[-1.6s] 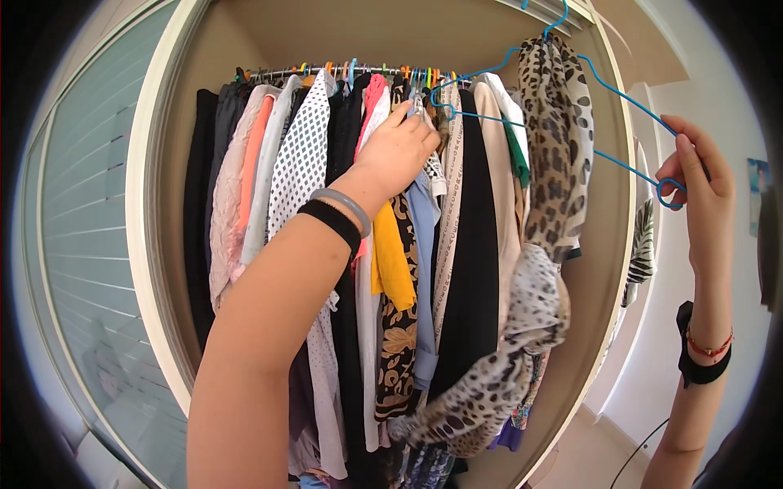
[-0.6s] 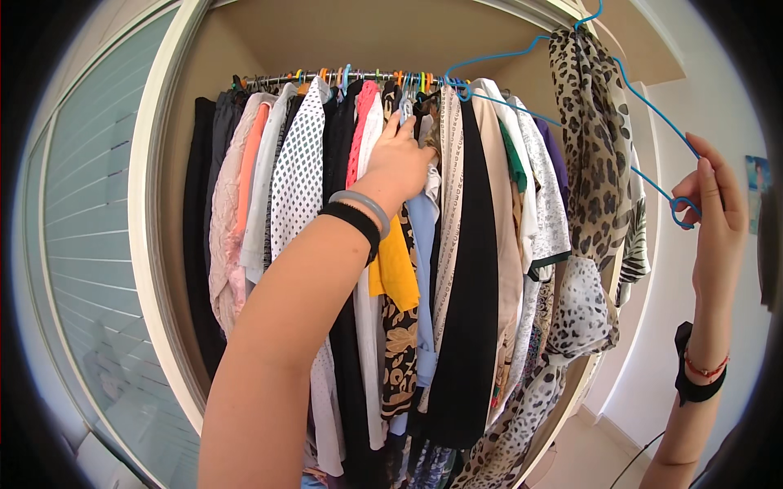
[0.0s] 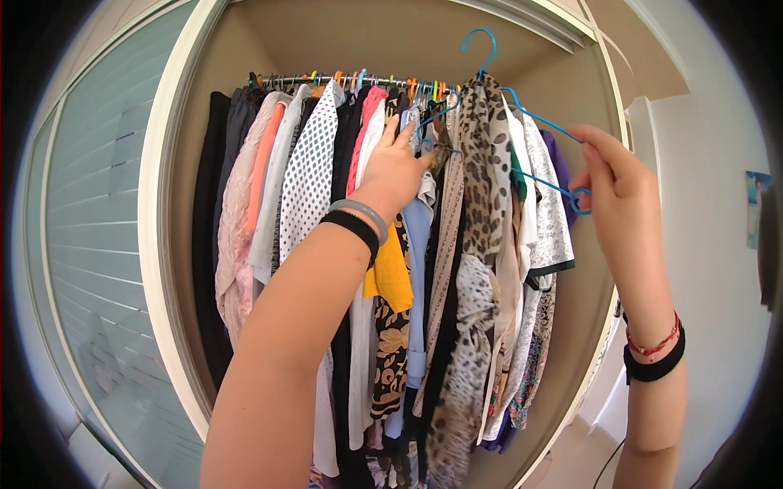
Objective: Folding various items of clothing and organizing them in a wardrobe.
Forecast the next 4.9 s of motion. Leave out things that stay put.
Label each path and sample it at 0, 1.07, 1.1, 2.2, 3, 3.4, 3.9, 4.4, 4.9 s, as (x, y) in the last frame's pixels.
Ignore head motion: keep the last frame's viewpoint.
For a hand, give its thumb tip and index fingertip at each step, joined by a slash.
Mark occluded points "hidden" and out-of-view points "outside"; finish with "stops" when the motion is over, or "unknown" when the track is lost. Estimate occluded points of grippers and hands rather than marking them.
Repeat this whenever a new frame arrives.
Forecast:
blue wire hanger: (508, 122) (466, 119) (470, 120) (472, 117) (487, 122) (427, 96) (436, 90) (461, 102) (476, 109)
leopard print scarf: (477, 263) (430, 253) (435, 255) (454, 244) (458, 248) (444, 250) (444, 243) (451, 236) (459, 234)
left hand: (411, 168)/(427, 155) (407, 169)/(406, 160) (406, 167)/(405, 161) (401, 172)/(399, 169) unknown
right hand: (590, 151)/(576, 142) (527, 113)/(512, 118) (537, 116)/(519, 119) (506, 100)/(495, 98) (521, 117)/(511, 113) (445, 107)/(441, 105) (450, 79)/(445, 77) (492, 80)/(481, 77) (516, 95)/(504, 92)

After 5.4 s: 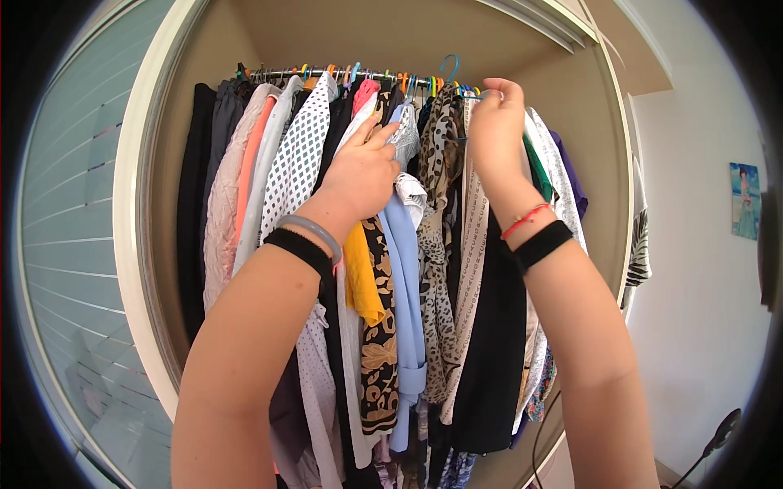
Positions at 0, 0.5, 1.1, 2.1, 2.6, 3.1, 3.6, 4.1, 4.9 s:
blue wire hanger: (460, 100) (408, 107) (401, 109) (400, 113) (391, 100) (395, 87) (421, 100) (414, 117) (411, 98)
leopard print scarf: (434, 244) (433, 300) (435, 279) (426, 261) (426, 250) (439, 252) (440, 255) (418, 267) hidden
pale pink top: hidden hidden (432, 217) (442, 203) (436, 214) (432, 209) (425, 200) (423, 203) hidden
left hand: (387, 175)/(388, 171) (402, 175)/(412, 137) (402, 146)/(401, 130) (390, 153)/(390, 149) (386, 121)/(389, 133) (391, 94)/(392, 117) (430, 141)/(424, 146) (413, 160)/(403, 155) (399, 177)/(407, 152)
right hand: (493, 94)/(488, 88) (382, 139)/(409, 126) (431, 172)/(432, 145) (463, 188)/(463, 168) (452, 185)/(453, 166) (445, 185)/(445, 164) (439, 187)/(439, 167) (432, 187)/(432, 164) (422, 116)/(424, 101)

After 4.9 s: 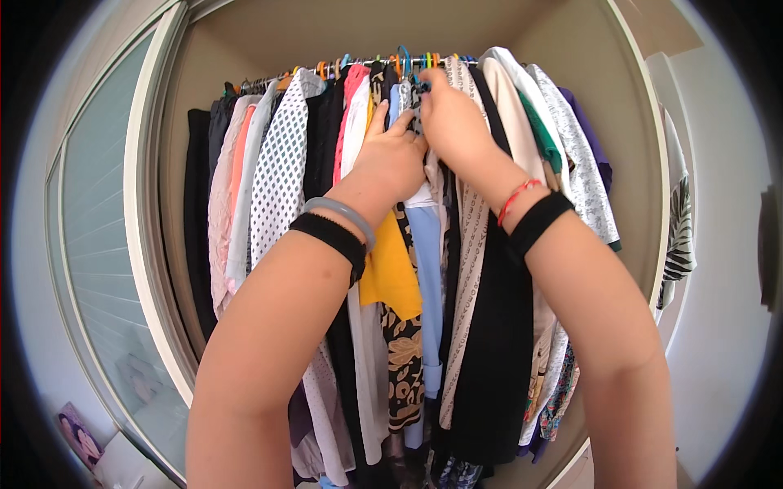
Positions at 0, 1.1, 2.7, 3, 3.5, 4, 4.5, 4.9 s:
blue wire hanger: (412, 78) (418, 55) (419, 62) stops
pale pink top: hidden (438, 161) (438, 161) (447, 160) (427, 177) (417, 160) (416, 173) (403, 199)
left hand: (416, 162)/(421, 134) (417, 172)/(423, 162) (465, 331)/(458, 304) (459, 181)/(447, 154) (422, 213)/(419, 212) (416, 178)/(419, 191) (399, 184)/(404, 190) (366, 179)/(368, 186)
right hand: (427, 95)/(427, 78) (432, 28)/(433, 26) (525, 405)/(526, 380) (544, 478)/(538, 465) outside outside (463, 264)/(454, 230) (465, 213)/(473, 188)

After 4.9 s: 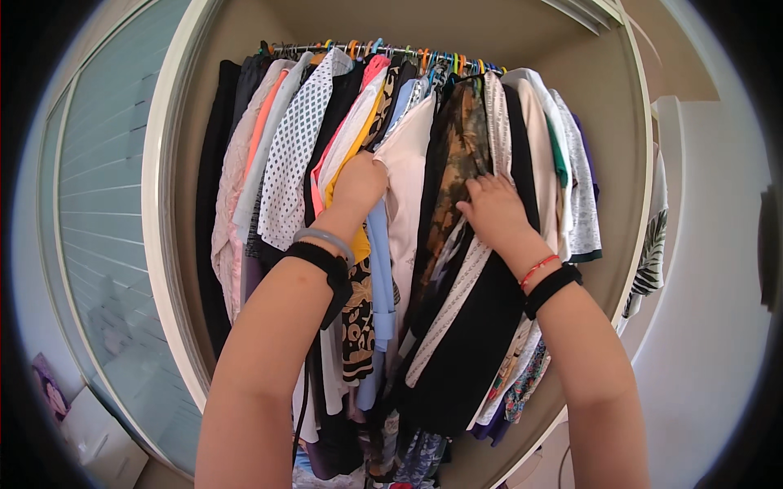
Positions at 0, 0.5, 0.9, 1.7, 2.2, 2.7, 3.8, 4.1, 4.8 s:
leopard print scarf: hidden (403, 264) (425, 226) (428, 221) (428, 221) hidden hidden hidden hidden
pale pink top: (406, 183) (419, 188) (440, 229) (450, 210) (451, 225) (438, 158) hidden hidden hidden
left hand: (375, 160)/(376, 168) (390, 158)/(390, 174) (385, 160)/(385, 167) (386, 166)/(388, 171) (391, 170)/(391, 172) (430, 396)/(439, 371) (446, 306)/(471, 280) (454, 334)/(475, 304) outside
right hand: (461, 204)/(472, 183) (478, 187)/(458, 146) (454, 191)/(466, 196) (446, 185)/(443, 176) (459, 222)/(460, 210) outside outside outside unknown

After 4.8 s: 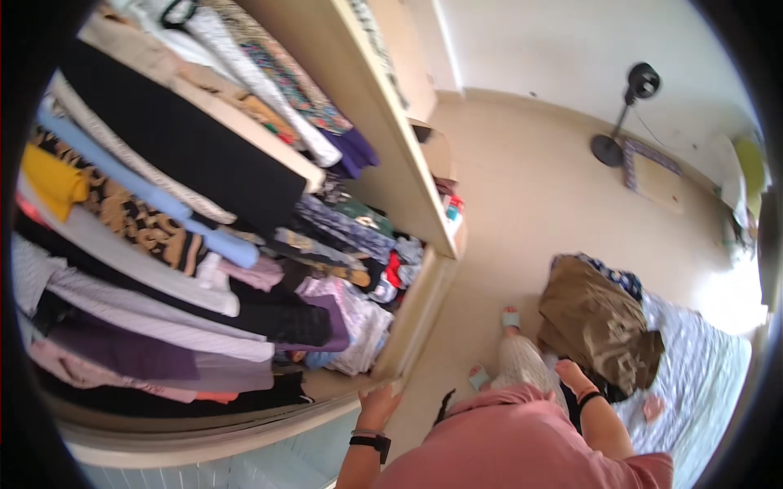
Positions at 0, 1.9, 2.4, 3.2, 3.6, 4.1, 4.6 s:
khaki brown trousers: (596, 324) (633, 308) (631, 236) (680, 190) (704, 171) (681, 191) (648, 212)
left hand: (399, 398)/(390, 389) (625, 317)/(636, 323) (688, 181)/(682, 170) (676, 90)/(681, 83) (681, 60)/(677, 48) (669, 75)/(670, 82) (643, 111)/(648, 125)
right hand: (555, 371)/(553, 372) (643, 332)/(642, 335) (665, 283)/(664, 282) (745, 222)/(753, 228) unknown

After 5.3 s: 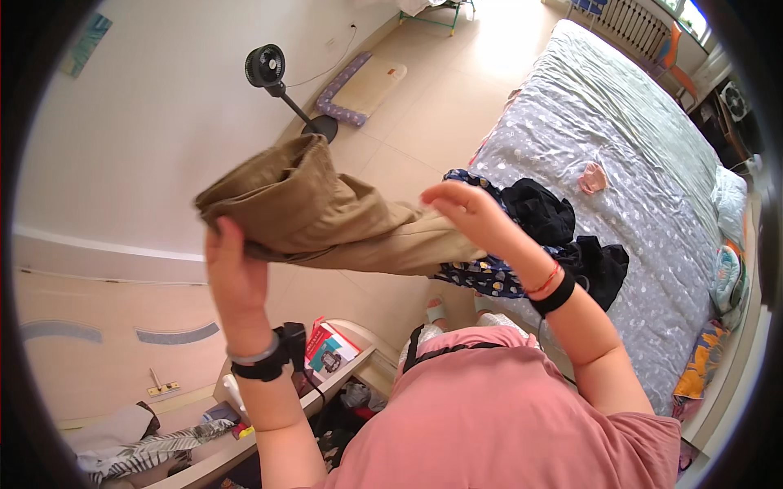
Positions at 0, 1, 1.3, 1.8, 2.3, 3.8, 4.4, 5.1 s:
khaki brown trousers: (330, 220) (258, 314) (272, 312) (261, 309) (254, 286) (506, 240) (484, 232) (492, 225)
left hand: (217, 221)/(229, 187) (129, 290)/(105, 251) (105, 296)/(91, 255) (115, 287)/(92, 256) (111, 291)/(96, 245) (419, 303)/(426, 292) (410, 337)/(415, 327) (470, 217)/(462, 205)
right hand: (435, 207)/(425, 197) (408, 316)/(399, 305) (403, 275)/(379, 291) (370, 324)/(366, 323) (391, 251)/(381, 229) (552, 294)/(555, 289) (493, 226)/(494, 214) (519, 265)/(507, 275)

